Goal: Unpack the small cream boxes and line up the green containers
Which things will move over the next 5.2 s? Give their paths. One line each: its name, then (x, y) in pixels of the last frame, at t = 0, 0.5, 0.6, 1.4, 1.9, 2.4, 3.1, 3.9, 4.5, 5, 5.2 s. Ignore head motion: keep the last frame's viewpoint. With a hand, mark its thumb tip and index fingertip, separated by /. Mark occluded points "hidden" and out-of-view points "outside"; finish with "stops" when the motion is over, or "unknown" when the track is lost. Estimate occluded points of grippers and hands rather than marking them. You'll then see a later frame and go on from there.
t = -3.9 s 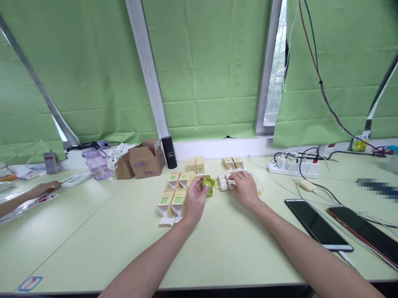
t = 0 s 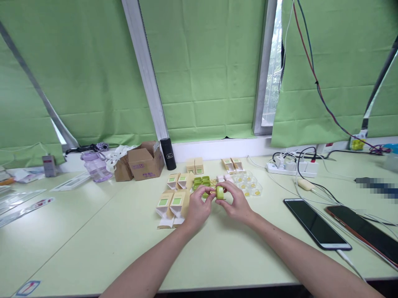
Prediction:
green plastic container: (220, 192) (219, 193) (220, 193) (219, 189) (217, 189) (217, 190) (218, 194) (217, 190) (215, 189) (198, 178) (199, 179)
left hand: (214, 193)/(215, 193) (214, 194)/(215, 194) (215, 193)/(215, 194) (216, 195)/(214, 182) (217, 196)/(216, 183) (216, 196)/(216, 184) (217, 198)/(220, 187) (214, 195)/(217, 183) (213, 194)/(215, 183) (200, 183)/(195, 173) (201, 183)/(196, 173)
right hand: (217, 200)/(215, 187) (217, 200)/(215, 188) (218, 200)/(216, 187) (221, 194)/(217, 178) (222, 195)/(217, 185) (223, 193)/(216, 187) (224, 192)/(219, 194) (224, 191)/(220, 196) (223, 192)/(219, 196) (221, 187)/(218, 190) (218, 187)/(215, 189)

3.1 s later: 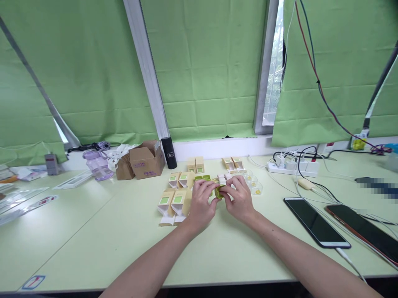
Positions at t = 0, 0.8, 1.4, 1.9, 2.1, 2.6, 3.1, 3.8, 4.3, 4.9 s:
green plastic container: (218, 192) (217, 189) (216, 188) (199, 177) (200, 177) (200, 178) (201, 178) (203, 180) (203, 179) (199, 188)
left hand: (217, 197)/(221, 185) (215, 193)/(218, 182) (214, 192)/(216, 181) (201, 181)/(196, 171) (202, 182)/(197, 172) (202, 182)/(197, 172) (203, 180)/(198, 172) (202, 179)/(204, 183) (201, 177)/(202, 183) (196, 189)/(197, 195)
right hand: (225, 190)/(219, 192) (225, 189)/(221, 194) (223, 190)/(220, 195) (222, 186)/(219, 189) (218, 186)/(216, 188) (214, 186)/(212, 187) (221, 194)/(217, 195) (222, 200)/(213, 195) stops

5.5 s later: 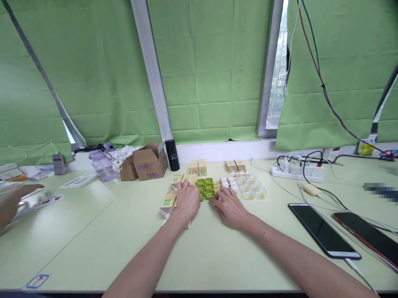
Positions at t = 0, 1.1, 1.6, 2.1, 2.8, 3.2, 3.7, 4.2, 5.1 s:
small cream box with green label: (203, 169) (203, 169) (203, 169) (203, 169) (207, 169) (214, 163) (225, 203) (224, 205) (222, 205)
left hand: (197, 196)/(196, 200) (198, 198)/(199, 200) (192, 179)/(195, 176) (198, 176)/(199, 167) (203, 172)/(204, 166) (209, 164)/(208, 156) (216, 205)/(219, 196) (216, 208)/(215, 190) (209, 204)/(212, 191)
right hand: (217, 207)/(211, 203) (216, 207)/(212, 205) (220, 212)/(219, 215) (221, 212)/(218, 214) (221, 213)/(219, 214) (225, 205)/(221, 207) (233, 195)/(232, 202) (233, 201)/(232, 203) (232, 198)/(232, 197)

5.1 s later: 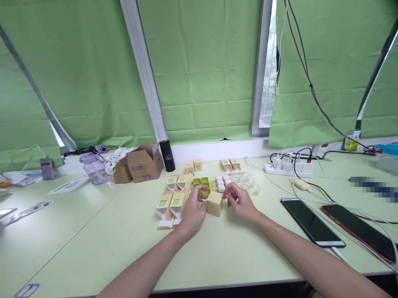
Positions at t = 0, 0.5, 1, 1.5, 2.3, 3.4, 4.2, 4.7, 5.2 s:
small cream box with green label: (215, 204) (214, 203) (213, 198) (210, 194) (209, 194) (210, 196) (211, 196) (213, 198) (214, 197)
left hand: (204, 203)/(206, 190) (211, 209)/(208, 191) (216, 207)/(210, 192) (207, 202)/(211, 193) (208, 201)/(215, 196) (209, 204)/(215, 197) (209, 204)/(208, 189) (214, 207)/(211, 193) (213, 206)/(214, 188)
right hand: (226, 196)/(226, 195) (229, 188)/(228, 185) (222, 188)/(221, 182) (217, 202)/(217, 186) (220, 204)/(218, 188) (219, 204)/(217, 188) (222, 190)/(226, 181) (233, 188)/(222, 183) (230, 190)/(222, 185)

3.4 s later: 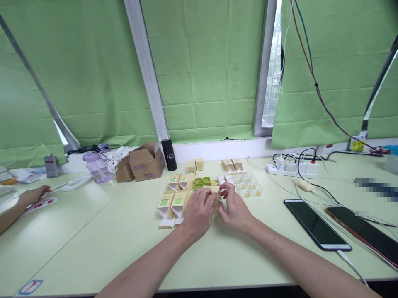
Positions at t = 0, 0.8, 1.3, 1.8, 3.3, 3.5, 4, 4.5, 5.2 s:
small cream box with green label: (213, 195) (213, 196) (215, 198) (217, 197) (213, 198) (213, 198) (211, 194) (208, 186) (204, 186)
green container with clear cover: hidden hidden hidden hidden (217, 197) (217, 196) (220, 191) (232, 187) (226, 202)
left hand: (211, 204)/(218, 197) (211, 203)/(210, 189) (216, 207)/(214, 193) (215, 206)/(216, 188) (211, 207)/(214, 187) (211, 207)/(216, 188) (209, 201)/(213, 184) (204, 196)/(202, 178) (202, 186)/(198, 180)
right hand: (221, 204)/(220, 188) (225, 190)/(229, 180) (235, 188)/(224, 183) (232, 190)/(224, 185) (221, 198)/(219, 198) (220, 198)/(220, 200) (223, 188)/(226, 192) (235, 178)/(237, 182) (226, 195)/(226, 197)

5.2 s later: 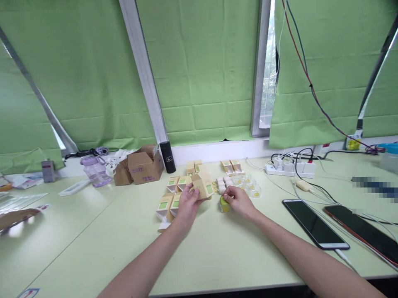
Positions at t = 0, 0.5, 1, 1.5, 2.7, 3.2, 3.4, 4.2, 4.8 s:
small cream box with green label: (203, 188) (203, 189) (210, 196) (213, 191) (212, 194) (212, 194) (213, 191) stops
left hand: (200, 188)/(197, 182) (202, 191)/(204, 185) (203, 190)/(203, 184) (212, 198)/(208, 186) (212, 200)/(208, 188) (213, 200)/(209, 189) (212, 199)/(209, 187) (214, 208)/(211, 185) (213, 199)/(211, 186)
right hand: (225, 196)/(225, 199) (218, 195)/(217, 191) (217, 194)/(217, 194) (220, 189)/(218, 188) (217, 194)/(218, 190) (217, 194)/(218, 187) (219, 192)/(219, 187) (222, 187)/(221, 186) (222, 188)/(221, 187)

